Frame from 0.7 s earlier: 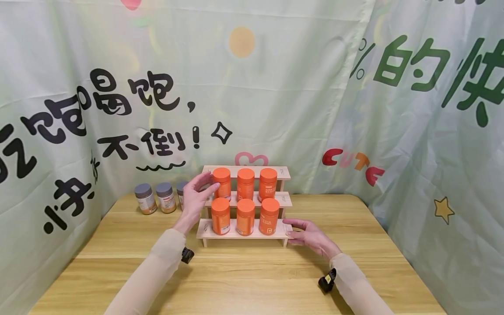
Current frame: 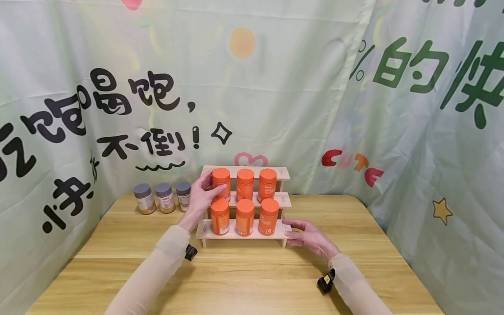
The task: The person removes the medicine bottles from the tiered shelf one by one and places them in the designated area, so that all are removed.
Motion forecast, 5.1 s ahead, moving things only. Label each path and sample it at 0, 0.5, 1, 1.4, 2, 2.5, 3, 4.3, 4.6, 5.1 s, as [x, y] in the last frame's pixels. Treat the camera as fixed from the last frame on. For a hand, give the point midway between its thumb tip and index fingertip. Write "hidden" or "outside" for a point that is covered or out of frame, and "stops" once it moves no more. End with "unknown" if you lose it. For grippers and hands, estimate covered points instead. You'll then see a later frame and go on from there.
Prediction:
orange medicine bottle: [221, 184] [221, 184] [214, 179] [207, 177] [194, 179] [186, 187] [185, 197] [181, 209] stops
left hand: [224, 177] [225, 176] [216, 170] [209, 168] [194, 170] [187, 178] [186, 188] [182, 204] stops

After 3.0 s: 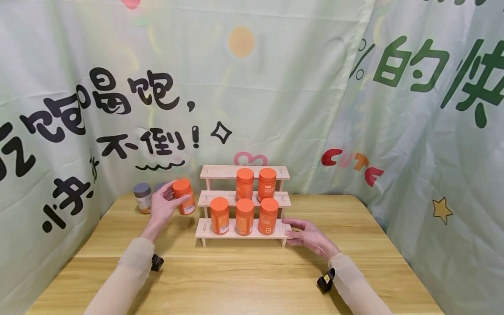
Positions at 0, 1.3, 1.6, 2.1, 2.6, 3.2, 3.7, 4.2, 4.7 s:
orange medicine bottle: [184, 197] [180, 209] stops
left hand: [186, 188] [182, 203] [182, 203] [181, 203] [182, 199] [176, 184] [198, 179] [221, 173] [240, 172]

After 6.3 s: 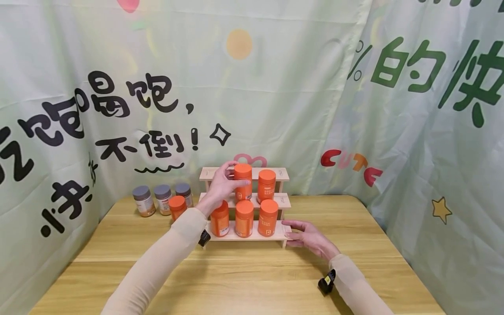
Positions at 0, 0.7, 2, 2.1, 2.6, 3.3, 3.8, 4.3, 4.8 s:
orange medicine bottle: [243, 181] [236, 174] [198, 176] [196, 178] [181, 187] [162, 190] [153, 197] [152, 203] [153, 211]
left hand: [248, 173] [240, 163] [200, 167] [198, 168] [179, 177] [160, 180] [152, 185] [152, 192] [154, 204]

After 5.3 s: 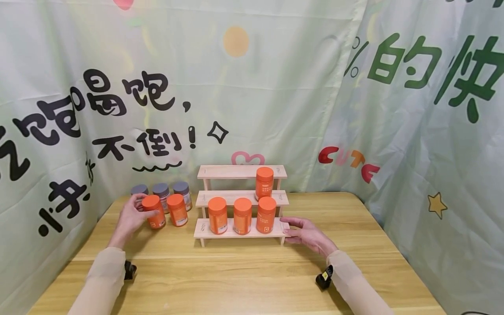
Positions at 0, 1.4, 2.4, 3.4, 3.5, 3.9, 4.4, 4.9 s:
left hand: [155, 205] [157, 205] [149, 190] [187, 183] [190, 181] [204, 176] [221, 172] [240, 173]

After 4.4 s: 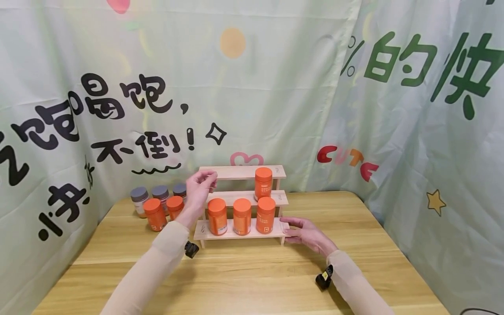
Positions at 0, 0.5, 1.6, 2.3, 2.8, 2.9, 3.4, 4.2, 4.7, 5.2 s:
orange medicine bottle: [264, 183] [264, 183] [264, 183] [265, 184] [259, 177] [257, 175] [245, 172] [215, 174] [194, 176] [181, 186]
left hand: [220, 173] [239, 174] [265, 176] [271, 177] [265, 168] [263, 166] [249, 160] [217, 160] [194, 163] [180, 173]

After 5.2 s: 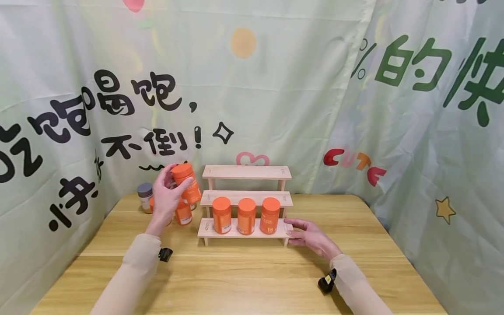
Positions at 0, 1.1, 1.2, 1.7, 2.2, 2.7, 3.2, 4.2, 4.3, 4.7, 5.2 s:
orange medicine bottle: [187, 184] [152, 196] [147, 196] [137, 200] [133, 205] [136, 211] stops
left hand: [187, 171] [154, 186] [148, 186] [137, 189] [133, 196] [137, 202] [138, 204] [137, 202] [136, 201] [133, 193] [144, 192]

